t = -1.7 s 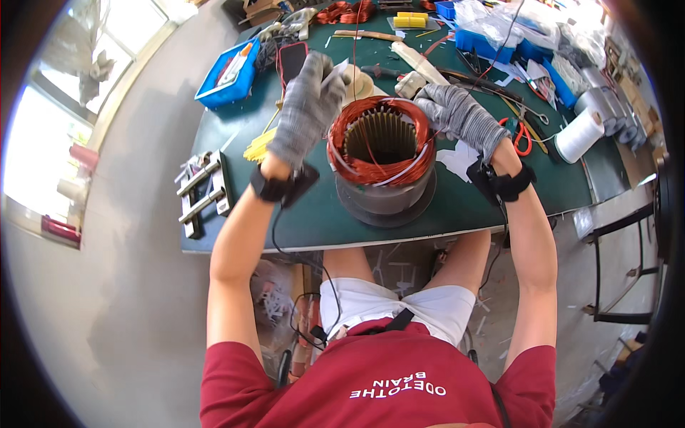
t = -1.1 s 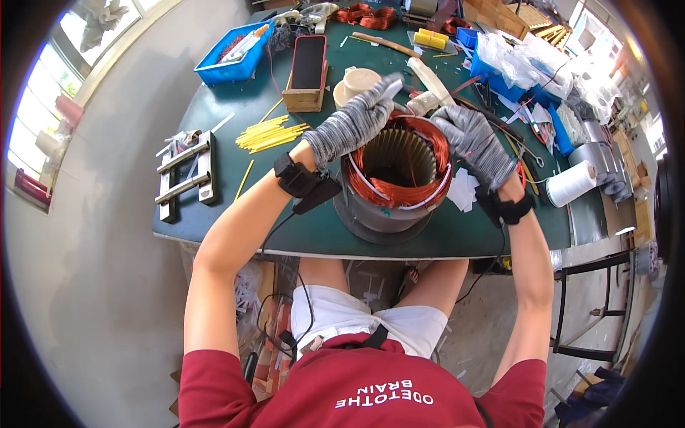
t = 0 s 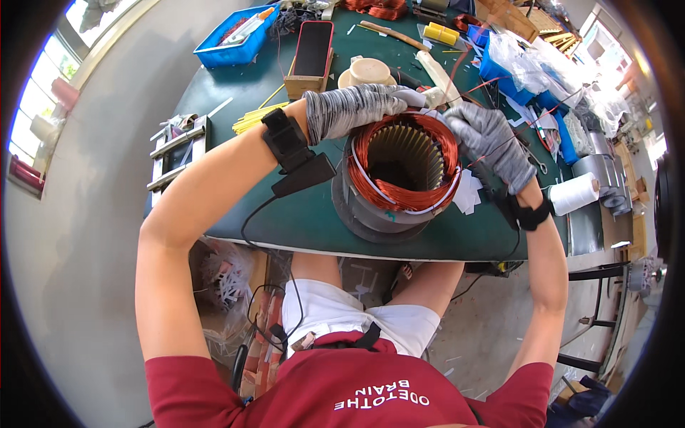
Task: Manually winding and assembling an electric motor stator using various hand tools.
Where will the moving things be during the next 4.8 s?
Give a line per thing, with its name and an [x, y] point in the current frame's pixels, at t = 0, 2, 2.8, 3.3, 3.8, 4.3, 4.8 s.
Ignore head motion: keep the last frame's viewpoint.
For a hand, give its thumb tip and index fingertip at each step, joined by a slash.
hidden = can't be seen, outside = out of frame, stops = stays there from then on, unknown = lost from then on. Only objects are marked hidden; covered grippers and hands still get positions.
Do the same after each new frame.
motor stator with copper windings: [400, 173] [379, 172] [396, 170] [397, 172] [394, 175] [386, 158] [392, 159]
white insulation paper piece: [412, 97] [394, 85] [381, 84] [312, 152] [336, 192] [380, 215] [371, 202]
left hand: [409, 103]/[430, 108] [397, 95]/[392, 106] [384, 80]/[402, 84] [296, 148]/[331, 128] [317, 191]/[336, 165] [365, 211]/[371, 194] [351, 191]/[379, 183]
right hand: [451, 122]/[447, 119] [415, 108]/[413, 105] [465, 119]/[442, 107] [549, 166]/[530, 149] [402, 200]/[410, 142] [420, 200]/[421, 162] [403, 184]/[420, 163]

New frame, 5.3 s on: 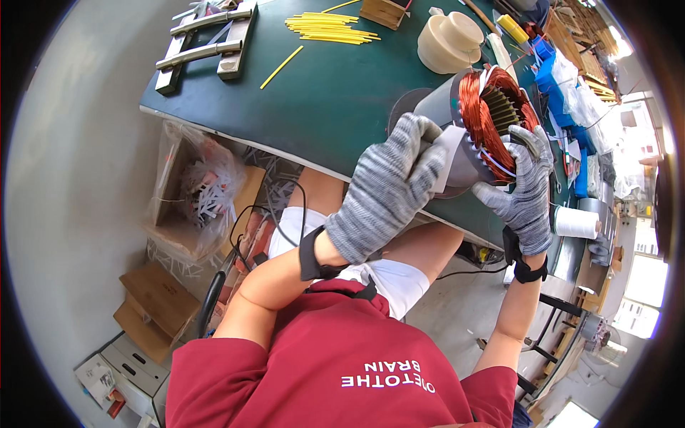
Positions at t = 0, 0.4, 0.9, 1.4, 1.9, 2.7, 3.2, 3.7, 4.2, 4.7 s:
motor stator with copper windings: [473, 126] [482, 128] [472, 128] [447, 118] [439, 118] [441, 120] [447, 118] stops
white insulation paper piece: [447, 156] [458, 113] hidden hidden hidden [462, 57] [465, 51] hidden hidden hidden
left hand: [436, 152]/[438, 137] [442, 104]/[444, 109] [447, 80]/[442, 83] [428, 43]/[426, 46] [443, 50]/[438, 51] [441, 57]/[439, 55] [466, 53]/[471, 50] [452, 46]/[449, 47] [454, 53]/[449, 54] [459, 48]/[453, 47]
right hand: [480, 186]/[505, 146] [481, 176]/[508, 138] [583, 189]/[582, 168] [518, 91]/[500, 79] [473, 69]/[475, 68] [475, 71]/[467, 56] [480, 58]/[471, 44] [481, 64]/[474, 56] [487, 64]/[482, 52] [494, 67]/[487, 58]

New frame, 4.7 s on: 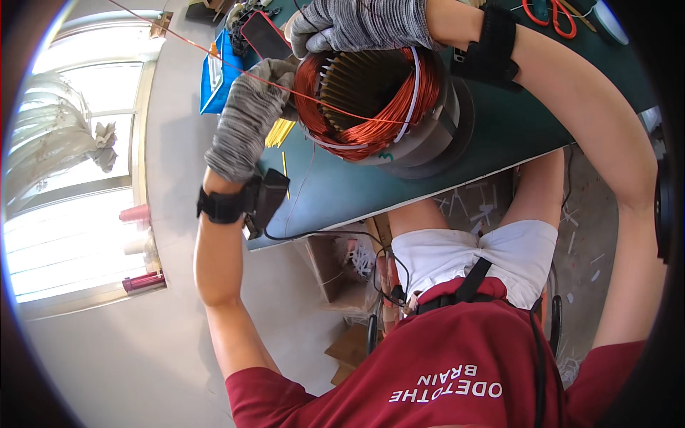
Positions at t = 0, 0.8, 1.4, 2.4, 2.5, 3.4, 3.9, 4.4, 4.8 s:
white insulation paper piece: hidden hidden hidden hidden hidden [501, 84] [520, 98] hidden hidden
left hand: [292, 78]/[298, 74] [291, 89]/[296, 78] [292, 95]/[297, 84] [287, 99]/[290, 87] [300, 92]/[304, 82] [456, 223]/[461, 205] [518, 164]/[509, 134] [368, 174]/[362, 173] [365, 96]/[361, 100]
right hand: [316, 47]/[307, 49] [330, 33]/[326, 27] [317, 60]/[312, 61] [327, 31]/[316, 28] [341, 46]/[338, 51] [522, 113]/[511, 91] [539, 152]/[530, 113] [537, 146]/[531, 143] [496, 1]/outside

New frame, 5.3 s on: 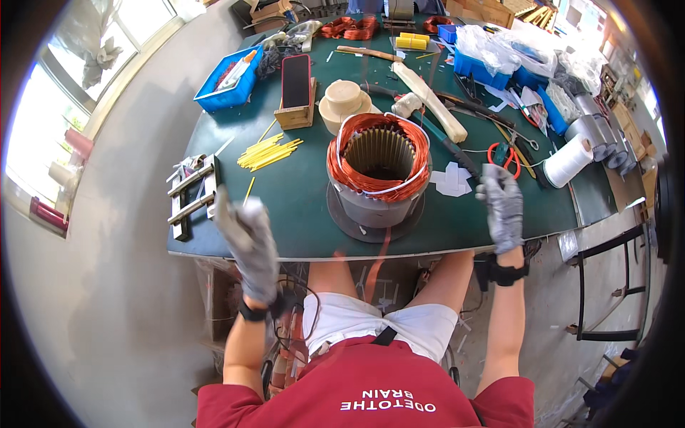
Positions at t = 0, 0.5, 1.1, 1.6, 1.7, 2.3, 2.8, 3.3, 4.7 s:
white insulation paper piece: hidden [345, 108] [323, 75] hidden hidden hidden hidden hidden hidden
white insulation paper piece: hidden hidden [452, 116] [444, 140] [442, 144] [430, 145] [445, 129] [443, 124] [403, 117]
left hand: [267, 208]/[254, 193] [350, 114]/[347, 100] [329, 73]/[334, 67] [382, 119]/[382, 114] [370, 123]/[373, 116] [373, 119]/[393, 117] [401, 125]/[406, 113] [391, 141]/[409, 115] [384, 112]/[396, 118]
right hand: [495, 170]/[492, 169] [435, 147]/[433, 149] [449, 105]/[440, 104] [448, 142]/[443, 141] [446, 148]/[442, 144] [433, 137]/[434, 136] [436, 117]/[438, 124] [437, 120]/[438, 125] [420, 121]/[413, 114]

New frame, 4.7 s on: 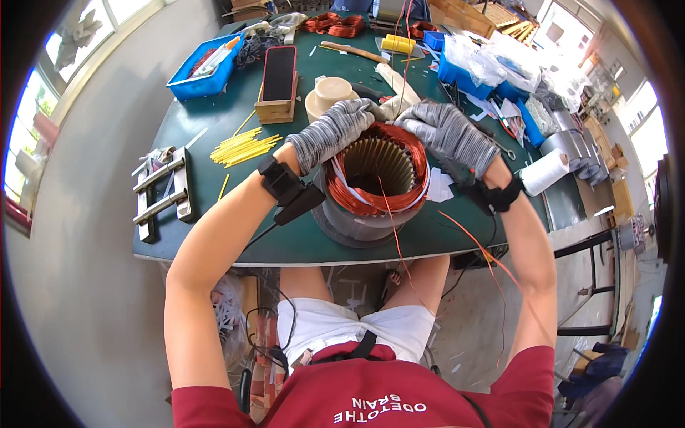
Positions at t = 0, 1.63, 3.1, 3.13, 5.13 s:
motor stator with copper windings: [372, 180] [376, 180] [351, 183] [351, 183] [371, 178]
white insulation paper piece: hidden hidden [283, 177] [283, 175] [317, 167]
left hand: [374, 116]/[384, 123] [379, 114]/[393, 105] [280, 173]/[293, 164] [281, 175]/[293, 166] [313, 168]/[315, 143]
right hand: [409, 128]/[402, 120] [405, 118]/[395, 114] [469, 174]/[457, 191] [473, 172]/[461, 190] [380, 124]/[380, 115]

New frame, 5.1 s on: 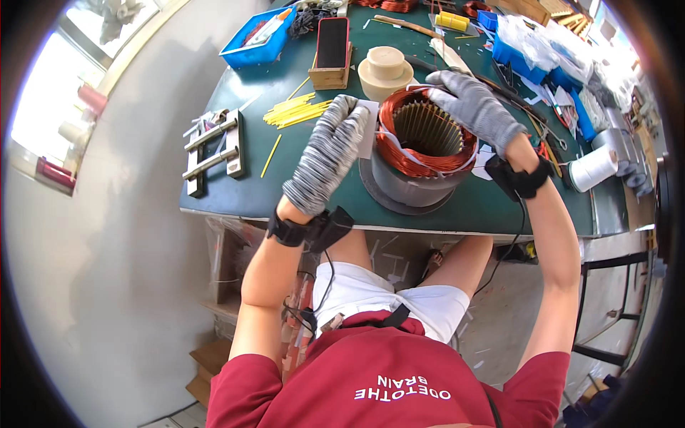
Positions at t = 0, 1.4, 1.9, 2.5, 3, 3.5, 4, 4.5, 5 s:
motor stator with copper windings: [422, 147] [397, 151] [401, 150] [406, 151] [405, 148] [399, 151] [414, 144] stops
white insulation paper piece: [367, 128] hidden hidden hidden [390, 84] hidden hidden hidden hidden
left hand: [363, 128]/[366, 105] [370, 89]/[370, 88] [374, 84]/[374, 87] [373, 91]/[374, 92] [375, 88]/[377, 87] [373, 87]/[377, 88] [342, 137]/[355, 127] [461, 67]/[476, 63] [343, 210]/[346, 184]
right hand: [432, 94]/[433, 86] [394, 85]/[393, 80] [408, 79]/[407, 73] [427, 88]/[418, 61] [409, 83]/[401, 78] [401, 81]/[393, 79] [475, 191]/[489, 178] [492, 104]/[480, 86] [523, 170]/[523, 151]

